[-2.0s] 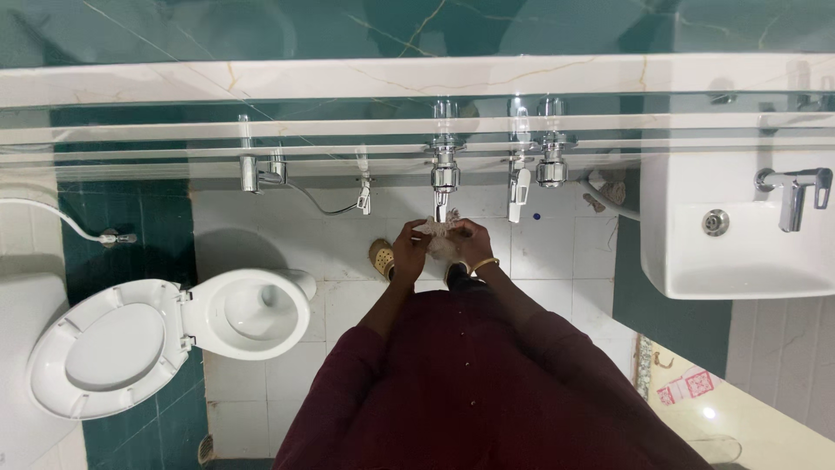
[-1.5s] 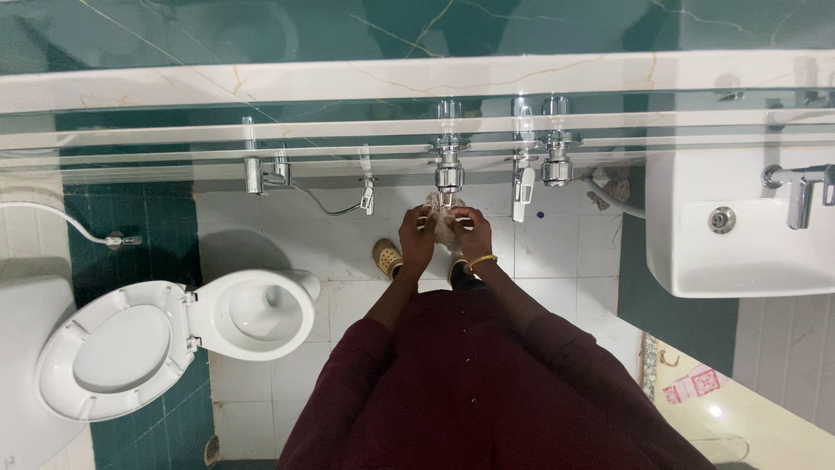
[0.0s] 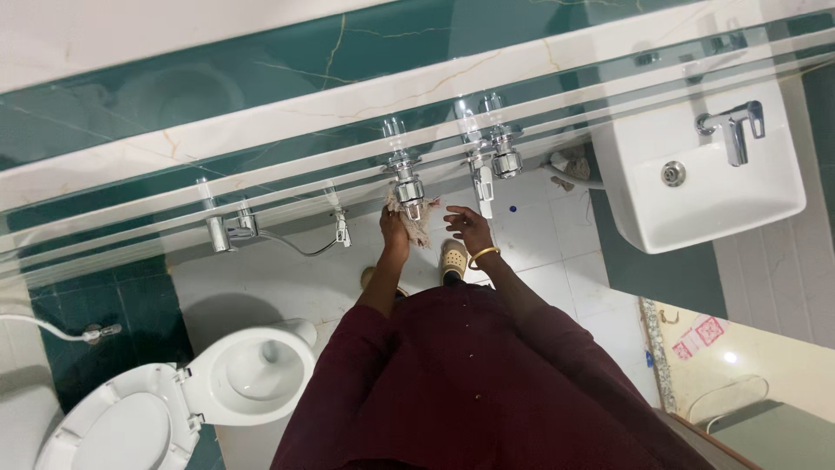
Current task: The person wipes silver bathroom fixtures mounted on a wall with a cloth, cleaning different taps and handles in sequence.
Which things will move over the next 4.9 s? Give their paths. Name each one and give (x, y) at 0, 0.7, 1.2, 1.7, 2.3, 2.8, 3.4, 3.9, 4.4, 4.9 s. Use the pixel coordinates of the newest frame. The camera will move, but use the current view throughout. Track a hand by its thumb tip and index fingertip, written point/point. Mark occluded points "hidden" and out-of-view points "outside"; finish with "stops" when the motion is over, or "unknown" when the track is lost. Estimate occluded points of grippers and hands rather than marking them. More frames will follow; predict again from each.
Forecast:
small off-white cleaning cloth: (416, 226) (411, 213) (417, 227) (436, 250) (421, 195) (422, 200) (425, 222) (423, 217) (424, 214) (424, 226)
left hand: (395, 204)/(395, 193) (399, 197)/(399, 187) (401, 221)/(399, 204) (421, 244)/(423, 244) (409, 218)/(407, 220) (405, 220)/(406, 213) (410, 213)/(410, 212) stops
right hand: (453, 220)/(448, 209) (469, 233)/(464, 224) (458, 227)/(451, 217) (431, 237)/(423, 225) (418, 189)/(423, 184) (420, 195)/(424, 184) (421, 214)/(418, 203) (417, 218)/(415, 204) (425, 196)/(412, 193) (424, 205)/(410, 206)

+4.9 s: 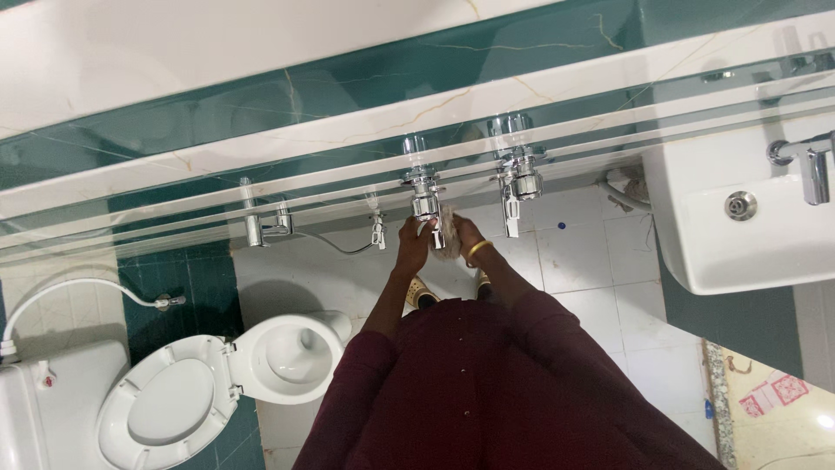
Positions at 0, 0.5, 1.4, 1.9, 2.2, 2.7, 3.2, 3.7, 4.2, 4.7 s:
small off-white cleaning cloth: (449, 235) (453, 233) (475, 247) (488, 256) (512, 205) (496, 204) (482, 206) (498, 210) stops
left hand: (433, 220)/(433, 220) (433, 221)/(431, 209) (438, 224)/(432, 208) (437, 223)/(430, 202) (435, 222)/(433, 209) (427, 224)/(431, 219) (413, 221)/(419, 231) (423, 224)/(427, 224) stops
right hand: (451, 214)/(437, 213) (450, 216)/(449, 211) (454, 208)/(442, 209) (499, 247)/(495, 244) (522, 204)/(532, 204) (497, 204)/(502, 203) (493, 207)/(492, 198) (499, 209)/(503, 200) (501, 211)/(506, 205) (504, 210)/(506, 207)

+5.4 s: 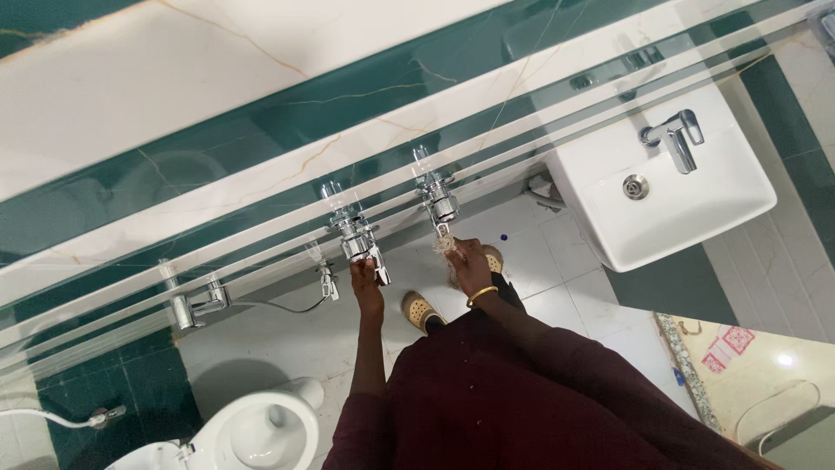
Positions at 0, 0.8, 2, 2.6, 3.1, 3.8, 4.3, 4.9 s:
small off-white cleaning cloth: (445, 248) (451, 260) (430, 232) (432, 242) (432, 242) (441, 250) (453, 248) (433, 238)
left hand: (368, 261)/(371, 263) (369, 263)/(370, 257) (369, 264)/(370, 256) (366, 264)/(372, 259) (367, 266)/(371, 261) (391, 276)/(385, 278) (459, 257)/(442, 235) (421, 223)/(420, 215)
right hand: (449, 255)/(453, 247) (455, 265)/(457, 245) (437, 239)/(449, 219) (440, 246)/(450, 223) (441, 250)/(449, 229) (444, 259)/(453, 234) (461, 267)/(464, 235) (451, 228)/(452, 217)

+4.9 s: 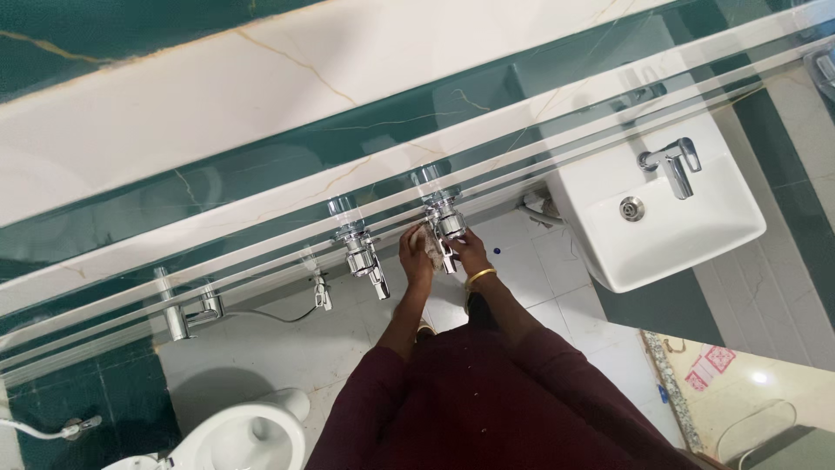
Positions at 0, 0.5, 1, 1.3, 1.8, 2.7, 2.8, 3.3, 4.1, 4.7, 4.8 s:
small off-white cleaning cloth: (429, 248) (431, 248) (433, 255) (437, 271) (435, 276) (438, 278) (443, 287) (442, 283) (429, 258) (461, 305) (466, 311)
left hand: (418, 232)/(417, 224) (424, 233)/(437, 232) (424, 227)/(440, 227) (430, 238)/(444, 242) (427, 242)/(442, 247) (429, 247)/(443, 250) (429, 252)/(443, 254) (430, 249)/(445, 253) (418, 225)/(432, 227) (450, 270)/(457, 274) (447, 271)/(463, 270)

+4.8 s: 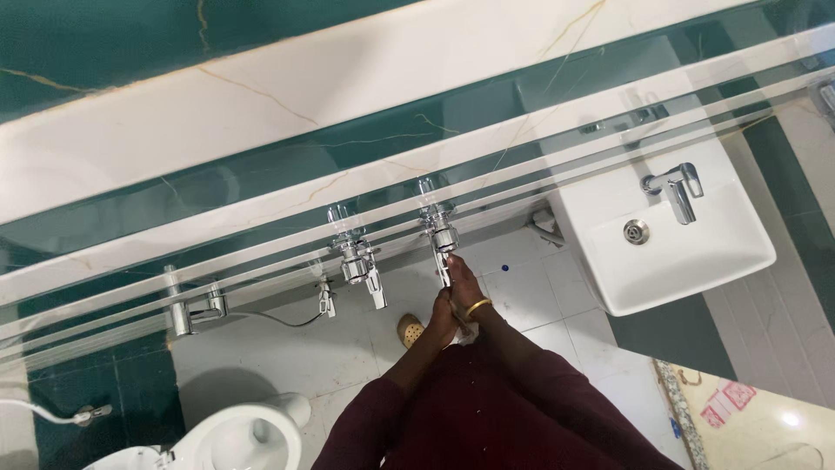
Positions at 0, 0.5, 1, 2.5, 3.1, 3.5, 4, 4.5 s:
small off-white cleaning cloth: (465, 328) (489, 299) (426, 272) (427, 275) (431, 274) (436, 274) (433, 267) (432, 269)
left hand: (447, 287)/(464, 287) (464, 280)/(460, 279) (432, 263)/(400, 252) (435, 256)/(409, 243) (436, 256)/(411, 242) (436, 258)/(410, 243) (433, 257)/(407, 244) (429, 256)/(404, 244)
right hand: (449, 261)/(444, 257) (489, 281)/(483, 266) (428, 259)/(426, 246) (428, 261)/(425, 252) (431, 256)/(417, 249) (429, 257)/(419, 246) stops

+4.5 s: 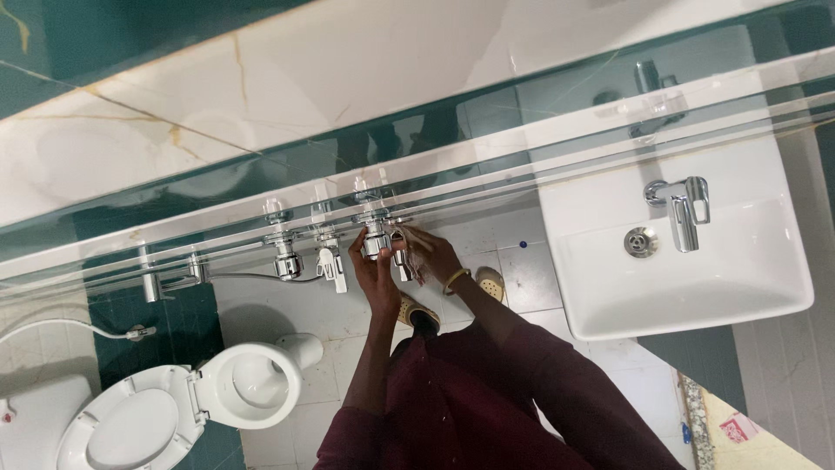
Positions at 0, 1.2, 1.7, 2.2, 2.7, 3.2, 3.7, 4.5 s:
right hand: (410, 239)/(405, 222) (388, 259)/(408, 232) (392, 269)/(421, 252) (387, 263)/(411, 246) (386, 263)/(403, 231) (404, 255)/(407, 230) (402, 258)/(401, 229) (394, 282)/(408, 244)

